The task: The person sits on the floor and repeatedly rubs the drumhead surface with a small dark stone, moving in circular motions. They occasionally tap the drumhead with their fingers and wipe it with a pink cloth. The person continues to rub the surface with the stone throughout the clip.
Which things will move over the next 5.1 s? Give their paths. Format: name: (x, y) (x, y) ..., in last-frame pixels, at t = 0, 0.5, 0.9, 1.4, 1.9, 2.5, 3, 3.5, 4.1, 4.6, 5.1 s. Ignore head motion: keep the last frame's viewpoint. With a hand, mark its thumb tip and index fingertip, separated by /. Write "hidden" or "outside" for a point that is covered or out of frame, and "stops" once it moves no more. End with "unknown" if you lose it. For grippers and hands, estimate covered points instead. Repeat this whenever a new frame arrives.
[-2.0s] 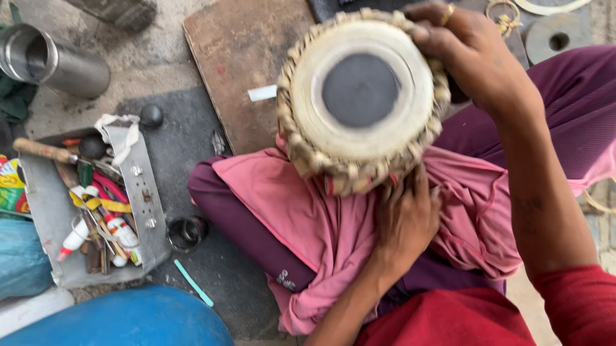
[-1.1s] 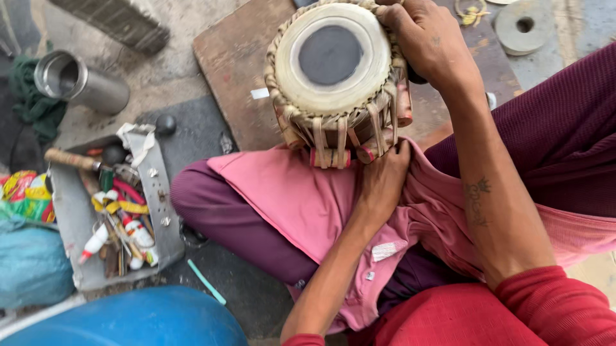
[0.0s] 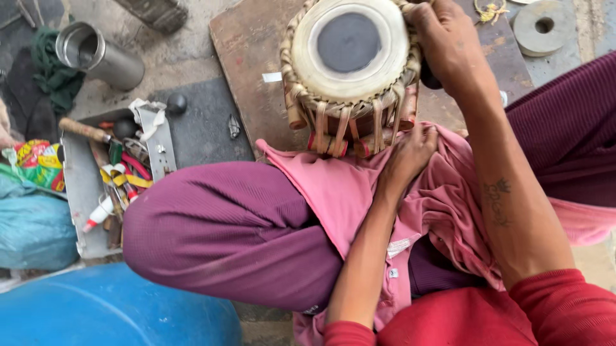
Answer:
tabla drum: (350, 62) (350, 70) (355, 72) (360, 80) (369, 49) (376, 45) (370, 31) (371, 23) (389, 25) (395, 16) (402, 6)
small dark polishing stone: (431, 77) (434, 81) (436, 90) (458, 75) hidden hidden hidden hidden hidden hidden hidden
pink cloth: (409, 207) (415, 207) (413, 201) (409, 158) stops
left hand: (444, 107)/(432, 104) (411, 132)/(398, 126) (404, 182)/(404, 172) (283, 132)/(272, 114) (351, 87)/(309, 67) (360, 75)/(325, 59) (373, 71)/(337, 48) (377, 79)/(338, 67) (408, 80)/(366, 51) (423, 77)/(378, 54) (441, 62)/(399, 15)
right hand: outside/(407, 2) (420, 5)/(410, 5) (422, 30)/(417, 16) (463, 17)/(452, 2) (353, 105)/(357, 90) outside (365, 9)/(385, 27) outside outside (413, 2)/(431, 17) outside/(462, 25)

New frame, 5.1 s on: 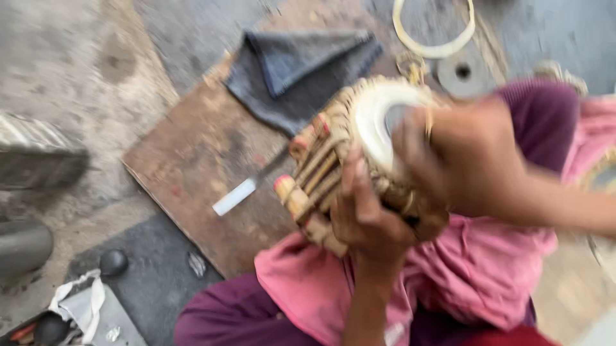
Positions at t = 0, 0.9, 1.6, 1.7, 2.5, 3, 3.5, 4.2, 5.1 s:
tabla drum: (371, 159) (373, 165) (340, 234) (354, 228) (333, 229) (333, 229) (333, 229) (327, 238) (274, 280)
small dark polishing stone: hidden hidden (365, 65) (370, 99) (329, 253) (332, 304) (346, 307) (322, 314) hidden
left hand: (422, 189)/(366, 158) (387, 213)/(331, 195) (346, 274)/(316, 257) (350, 282)/(324, 264) (367, 267)/(297, 274) (387, 271)/(329, 268) (338, 260)/(334, 293) (293, 270)/(295, 328) (192, 187)/(195, 185)
right hand: (404, 117)/(424, 138) (353, 120)/(356, 107) (343, 26)/(348, 41) (355, 27)/(360, 50) (343, 243)/(307, 220) (402, 61)/(390, 53) (381, 79)/(376, 94) (363, 155)/(337, 137) (309, 185)/(295, 171)

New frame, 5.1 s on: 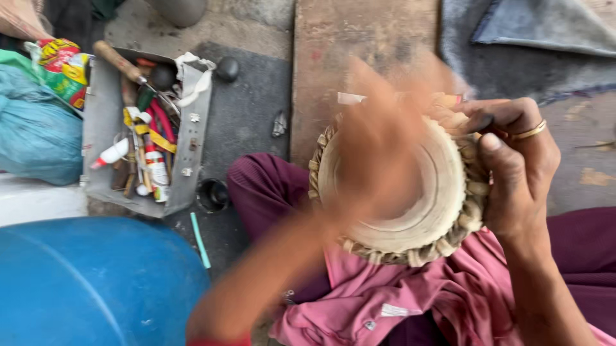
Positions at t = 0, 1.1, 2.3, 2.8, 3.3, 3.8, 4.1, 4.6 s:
tabla drum: (399, 178) (418, 163) (421, 161) (421, 162) (430, 163) (404, 148) (400, 147) (411, 147)
left hand: (371, 53)/(372, 53) (430, 41)/(420, 47) (376, 47)/(363, 58) (361, 59)/(350, 84) (426, 155)/(424, 168) (395, 93)/(395, 99) (423, 111)/(421, 118) (433, 119)/(431, 126)
right hand: (475, 138)/(470, 117) (516, 116)/(498, 112) (524, 111)/(504, 112) (529, 113)/(509, 100) (537, 116)/(502, 97) (521, 125)/(500, 107) (514, 118)/(497, 105) (524, 106)/(500, 96)

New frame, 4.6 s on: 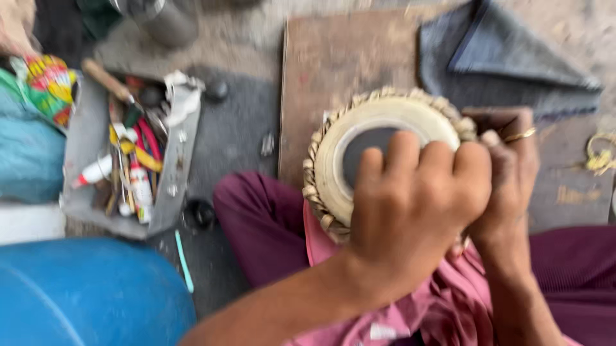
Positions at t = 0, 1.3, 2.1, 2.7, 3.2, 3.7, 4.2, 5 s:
tabla drum: (390, 171) (392, 172) (386, 174) (420, 189) (455, 217) (444, 216) (458, 226) (457, 221)
left hand: (412, 145)/(410, 151) (388, 83)/(385, 89) (401, 149)/(411, 152) (467, 173)/(457, 193) (445, 107)/(433, 123) (499, 215)/(471, 218) (361, 266)/(326, 218) (418, 261)/(391, 218)
right hand: (494, 134)/(473, 124) (496, 140)/(483, 129) (486, 150)/(467, 133) (536, 168)/(517, 150) (585, 203)/(554, 189) (558, 225)/(548, 197) (503, 258)/(534, 234) (465, 197)/(510, 159)

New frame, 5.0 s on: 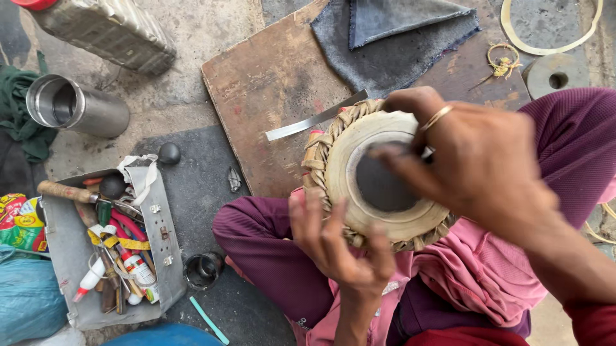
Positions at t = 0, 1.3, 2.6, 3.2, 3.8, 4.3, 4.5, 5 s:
tabla drum: (385, 175) (399, 152) (392, 169) (392, 169) (385, 173) (397, 149) (393, 160) (397, 153)
left hand: (376, 222)/(339, 197) (376, 191)/(342, 165) (388, 196)/(389, 151) (437, 225)/(431, 172) (370, 226)/(315, 180) (374, 205)/(352, 161) (384, 198)/(339, 160) (388, 184)/(331, 152)
right hand: (383, 153)/(396, 109) (354, 141)/(354, 123) (601, 130)/(568, 151) (572, 140)/(557, 135) (370, 171)/(377, 131) (359, 172)/(367, 143) (364, 74)/(375, 62) (378, 55)/(385, 52)

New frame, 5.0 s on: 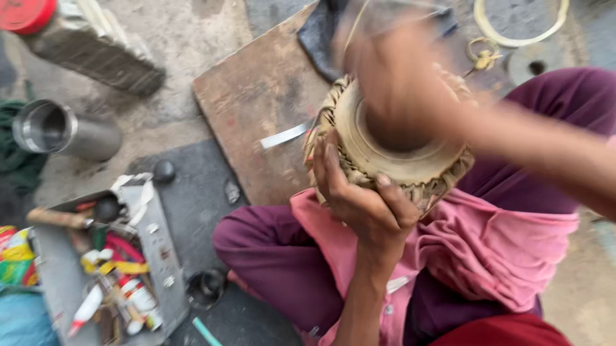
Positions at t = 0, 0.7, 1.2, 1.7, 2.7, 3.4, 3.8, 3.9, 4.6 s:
tabla drum: (395, 144) (392, 117) (393, 149) (391, 174) (404, 125) (411, 120) (412, 113) (414, 118) (418, 115)
left hand: (389, 175)/(329, 148) (369, 147)/(341, 120) (373, 205)/(366, 169) (374, 233)/(368, 206) (392, 152)/(367, 141) (394, 151)/(378, 141) (393, 155)/(378, 147) (391, 154)/(372, 149) (396, 137)/(375, 136)
right hand: (366, 54)/(372, 52) outside/(370, 11) outside/(385, 31) (347, 111)/(362, 120) (388, 39)/(407, 23) (402, 37)/(391, 9) (394, 79)/(388, 50) (401, 29)/(401, 1) (405, 34)/(416, 10)

